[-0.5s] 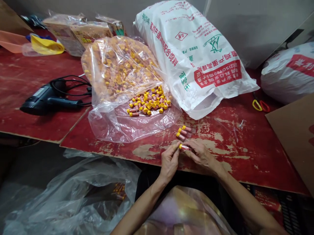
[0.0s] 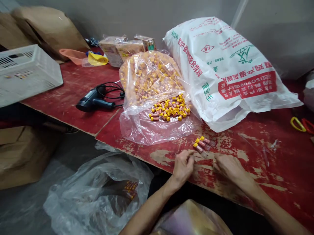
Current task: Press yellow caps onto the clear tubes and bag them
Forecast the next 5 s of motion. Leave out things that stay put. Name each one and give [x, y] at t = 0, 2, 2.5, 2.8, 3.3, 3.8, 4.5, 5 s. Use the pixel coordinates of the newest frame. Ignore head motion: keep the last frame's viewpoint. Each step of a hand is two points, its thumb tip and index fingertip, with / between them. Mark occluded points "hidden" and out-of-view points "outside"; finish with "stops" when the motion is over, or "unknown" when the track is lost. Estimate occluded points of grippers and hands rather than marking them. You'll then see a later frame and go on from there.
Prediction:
yellow cap with pink stick: hidden [181, 140] [204, 148] [200, 149] [201, 153] [210, 163] [227, 144] [221, 138]
clear plastic tube: hidden hidden hidden [210, 151] [206, 154] [216, 165] hidden hidden
left hand: [192, 156]/[197, 151] [180, 144]/[178, 140] [202, 151]/[197, 144] [199, 152]/[195, 148] [197, 153]/[196, 148] [205, 163]/[212, 161] [172, 117]/[168, 116] [170, 121]/[169, 121]

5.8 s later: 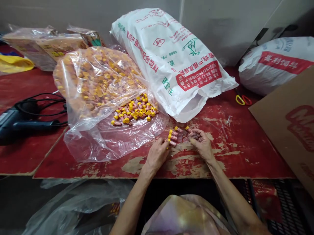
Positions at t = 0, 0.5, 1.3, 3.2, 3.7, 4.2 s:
yellow cap with pink stick: [157, 140] [161, 143] [178, 156] [184, 140] stops
yellow cap with pink stick: hidden hidden hidden [160, 145] [160, 145] [172, 146]
clear plastic tube: [196, 136] [191, 149] [183, 158] [189, 142] [189, 142] hidden
left hand: [166, 148]/[170, 145] [159, 146]/[158, 141] [174, 159]/[176, 147] [160, 146]/[160, 145] [158, 145]/[157, 142] [169, 149]/[166, 146]
right hand: [190, 138]/[192, 131] [188, 146]/[187, 133] [178, 158]/[176, 156] unknown

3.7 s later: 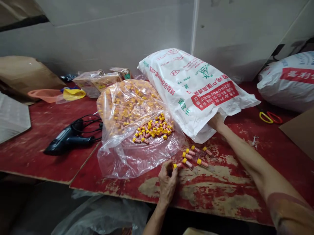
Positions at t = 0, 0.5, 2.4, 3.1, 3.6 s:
yellow cap with pink stick: [177, 166] [189, 168] [197, 161] stops
yellow cap with pink stick: hidden hidden [159, 154] [193, 171] [212, 190]
clear plastic tube: hidden [201, 172] [203, 158] hidden hidden
left hand: [175, 167]/[173, 163] [187, 173]/[183, 168] [157, 153]/[152, 154] [192, 174]/[189, 168] [202, 188]/[210, 186]
right hand: [204, 117]/[205, 116] [203, 175]/[200, 168] unknown

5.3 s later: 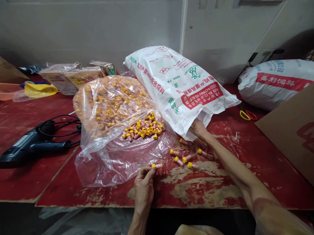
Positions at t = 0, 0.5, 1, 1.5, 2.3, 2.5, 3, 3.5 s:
yellow cap with pink stick: [156, 166] [188, 174] [201, 184] [206, 164] [198, 153] stops
yellow cap with pink stick: hidden hidden hidden hidden hidden [127, 137] [166, 154] [185, 159]
left hand: [154, 168]/[150, 168] [188, 174]/[185, 172] [200, 191]/[207, 185] [142, 139]/[143, 134] [134, 137]/[137, 136] [131, 138]/[131, 136] [164, 156]/[160, 152] [184, 161]/[180, 156]
right hand: [190, 129]/[190, 126] [192, 176]/[186, 171] [201, 180]/[202, 183] [206, 162]/[203, 163] unknown

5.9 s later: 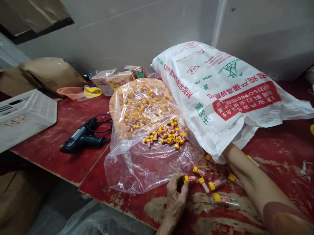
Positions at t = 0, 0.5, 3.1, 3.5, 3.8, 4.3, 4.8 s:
yellow cap with pink stick: hidden hidden [183, 168] [181, 172] [217, 199] [239, 227] hidden
clear plastic tube: hidden hidden hidden hidden [257, 195] [247, 234] hidden
left hand: [186, 182]/[187, 178] [186, 183]/[184, 178] [183, 171]/[178, 167] [180, 175]/[177, 168] [216, 204]/[209, 191] [235, 234]/[238, 215] [175, 164]/[178, 156]

